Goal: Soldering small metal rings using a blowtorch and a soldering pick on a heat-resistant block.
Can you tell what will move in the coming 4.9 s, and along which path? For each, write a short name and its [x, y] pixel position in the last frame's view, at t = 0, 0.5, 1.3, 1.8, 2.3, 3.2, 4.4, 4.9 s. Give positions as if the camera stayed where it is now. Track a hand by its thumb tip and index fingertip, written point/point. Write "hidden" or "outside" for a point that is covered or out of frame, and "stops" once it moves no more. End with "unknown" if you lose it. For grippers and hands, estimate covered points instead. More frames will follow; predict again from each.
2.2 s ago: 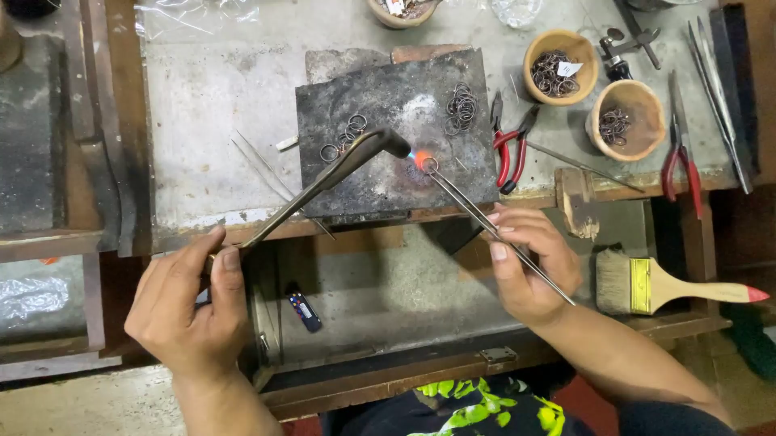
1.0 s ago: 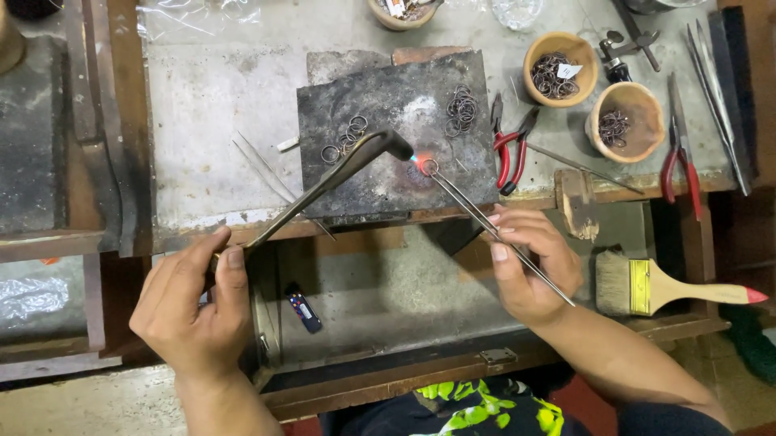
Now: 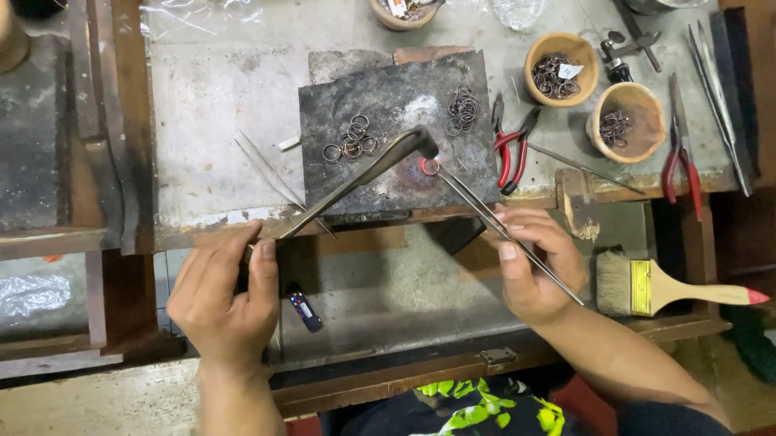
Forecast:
gas blowtorch with bent nozzle: [336, 196] [326, 190] [318, 195] [309, 192] [310, 187] [333, 193] [305, 185] [302, 185]
long steel tweezers: [508, 235] [512, 237] [507, 238] [505, 239] [520, 234] [514, 239] [482, 264] [527, 231]
left hand: [265, 238]/[261, 229] [248, 240]/[243, 229] [226, 246]/[226, 235] [219, 245]/[218, 233] [224, 241]/[223, 233] [259, 238]/[253, 227] [218, 249]/[215, 234] [212, 246]/[211, 234]
right hand: [508, 244]/[510, 232] [515, 247]/[518, 236] [507, 248]/[510, 235] [505, 248]/[508, 235] [521, 243]/[524, 231] [516, 248]/[519, 237] [472, 274]/[479, 267] [526, 238]/[529, 228]

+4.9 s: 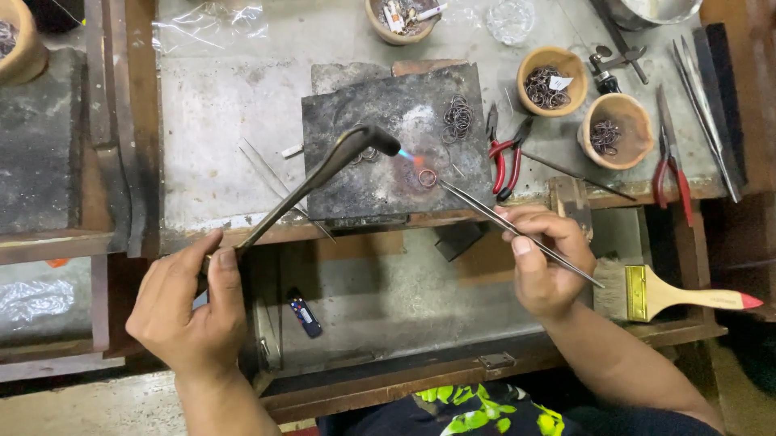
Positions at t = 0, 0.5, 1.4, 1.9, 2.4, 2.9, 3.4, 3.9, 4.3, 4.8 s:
gas blowtorch with bent nozzle: [304, 189] [326, 210] [288, 193] [322, 211] [303, 198] [298, 199] [299, 199] [298, 200] [311, 205] [331, 209]
long steel tweezers: [520, 234] [527, 241] [543, 223] [536, 208] [536, 236] [530, 250] [536, 210] [532, 205] [533, 200] [527, 218]
short piece of solder wire: [457, 171] [457, 171] [457, 171] hidden hidden hidden hidden [437, 187] [444, 182] [433, 179]
left hand: [218, 246]/[216, 236] [236, 251]/[235, 241] [200, 261]/[197, 242] [233, 257]/[227, 241] [214, 258]/[209, 239] [209, 263]/[202, 241] [213, 261]/[207, 239] [211, 262]/[205, 240] [221, 257]/[219, 241] [247, 247]/[245, 237]
right hand: [519, 240]/[522, 231] [526, 246]/[526, 237] [541, 222]/[544, 213] [544, 208]/[534, 200] [526, 238]/[529, 228] [523, 245]/[523, 243] [539, 212]/[530, 205] [536, 209]/[524, 198] [541, 203]/[530, 196] [524, 217]/[518, 207]

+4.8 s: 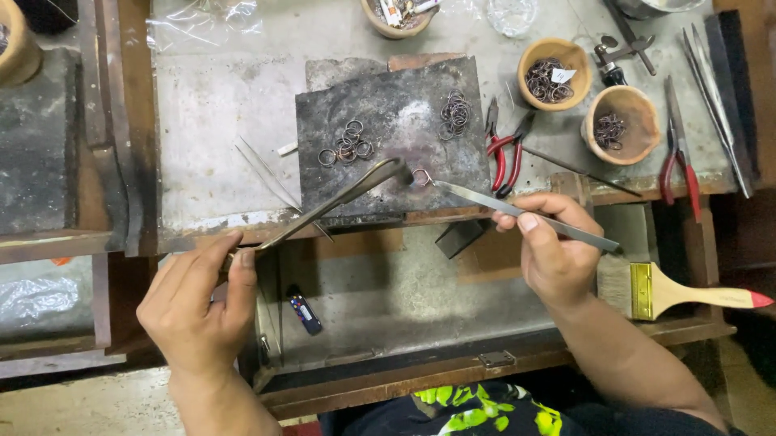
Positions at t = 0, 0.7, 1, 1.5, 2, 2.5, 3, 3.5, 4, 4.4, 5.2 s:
short piece of solder wire: [428, 177] [434, 196] [433, 194] [431, 200] [433, 196] [431, 191] [430, 191] [430, 189] [429, 188] [430, 188] hidden
left hand: [239, 248]/[237, 237] [230, 259]/[223, 240] [240, 260]/[230, 240] [248, 258]/[235, 240] [229, 253]/[222, 240] [228, 258]/[219, 237] [233, 257]/[224, 236] [242, 256]/[235, 235] [244, 252]/[238, 235] [246, 252]/[238, 235] [235, 254]/[232, 234]
right hand: [523, 215]/[517, 205] [537, 210]/[527, 204] [535, 210]/[527, 205] [534, 213]/[523, 208] [535, 212]/[525, 207] [533, 210]/[522, 205] [532, 208]/[520, 203] [531, 207]/[518, 200] [530, 206]/[518, 196] [530, 204]/[517, 197] [534, 230]/[529, 219]

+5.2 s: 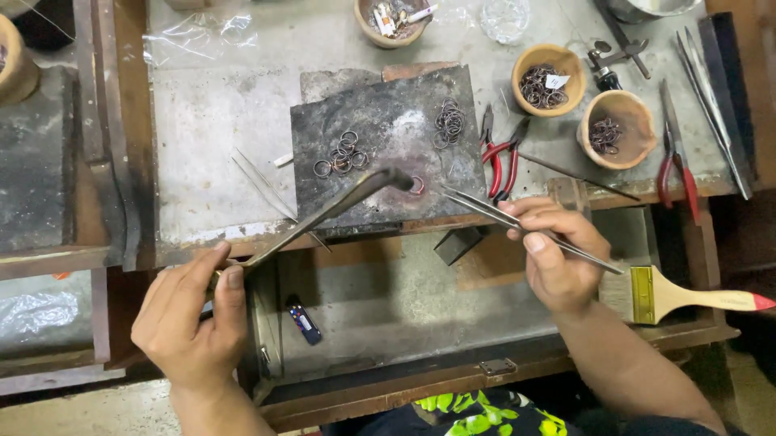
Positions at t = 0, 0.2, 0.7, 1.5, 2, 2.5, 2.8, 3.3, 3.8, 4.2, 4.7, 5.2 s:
gas blowtorch with bent nozzle: [319, 218] [316, 215] [317, 217] [261, 193] [269, 198] [308, 210] [316, 212] [320, 214] [326, 215] stops
long steel tweezers: [531, 231] [529, 231] [519, 230] [524, 218] [496, 250] [508, 260] [520, 219] stops
small metal ring: [416, 185] [416, 185] [416, 185] [416, 185] [432, 170] [415, 188] stops
left hand: [229, 269]/[226, 248] [228, 268]/[224, 249] [230, 267]/[223, 247] [185, 267]/[179, 248] [188, 266]/[183, 249] [219, 266]/[218, 248] [225, 264]/[224, 248] [232, 265]/[228, 245] [241, 262]/[235, 244] [238, 263]/[234, 245] [245, 261]/[238, 244] [247, 261]/[238, 244]
right hand: [530, 237]/[524, 226] [525, 236]/[525, 221] [518, 236]/[517, 225] [516, 218]/[516, 208] [476, 254]/[487, 240] [500, 265]/[498, 251] [525, 225]/[520, 216] stops

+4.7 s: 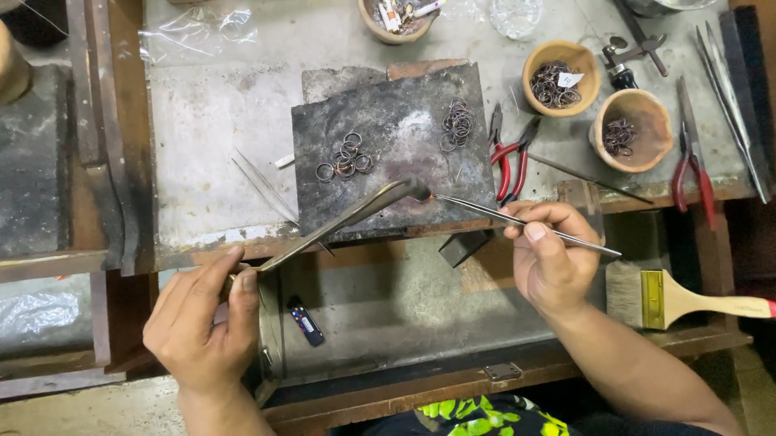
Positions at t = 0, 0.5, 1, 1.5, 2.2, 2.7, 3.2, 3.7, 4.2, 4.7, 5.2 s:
gas blowtorch with bent nozzle: [336, 223] [336, 223] [329, 221] [336, 222] [334, 225] [323, 228] [326, 226] [330, 226] [306, 218] [244, 200] [237, 203]
long steel tweezers: [529, 225] [528, 225] [528, 225] [529, 225] [529, 225] [528, 224] [528, 223] [527, 223] [529, 221] [560, 239] [530, 160]
left hand: [247, 271]/[240, 253] [249, 271]/[239, 253] [240, 274]/[233, 253] [250, 271]/[241, 253] [246, 271]/[239, 255] [237, 273]/[229, 260] [238, 277]/[229, 255] [242, 275]/[234, 254] [220, 275]/[214, 255] [172, 283]/[165, 261] [163, 288]/[159, 265]
right hand: [532, 228]/[524, 221] [532, 227]/[525, 222] [532, 227]/[525, 220] [532, 226]/[525, 221] [532, 227]/[527, 222] [534, 228]/[528, 221] [535, 226]/[527, 217] [533, 226]/[527, 217] [535, 226]/[528, 217] [545, 237]/[543, 225] [503, 167]/[497, 162]

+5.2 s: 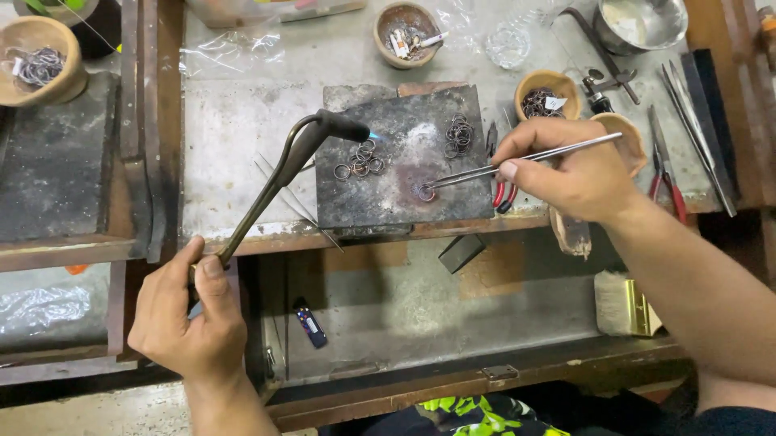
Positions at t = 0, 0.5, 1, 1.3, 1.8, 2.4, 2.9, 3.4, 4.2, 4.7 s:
gas blowtorch with bent nozzle: [269, 190] [266, 189] [262, 190] [259, 189] [262, 186] [269, 193] [338, 229] [339, 233] [342, 233] [347, 237]
long steel tweezers: [525, 160] [519, 206] [520, 173] [526, 175] [545, 211] [565, 171] [549, 211] stops
small metal ring: [426, 191] [426, 191] [426, 191] [433, 190] [449, 202] [460, 154] [440, 190] [439, 192] [442, 195] [443, 198]
left hand: [203, 259]/[197, 242] [199, 259]/[195, 242] [195, 262]/[188, 245] [192, 260]/[188, 243] [196, 258]/[191, 241] [200, 258]/[197, 241] [252, 273]/[240, 252] [251, 275]/[241, 253] [256, 272]/[245, 252] [260, 273]/[248, 253]
right hand: [502, 166]/[497, 162] [491, 203]/[488, 192] [493, 177]/[487, 173] [525, 168]/[514, 168] [555, 207]/[546, 206] [567, 161]/[555, 162] [547, 207]/[535, 201] [548, 210]/[537, 206] stops

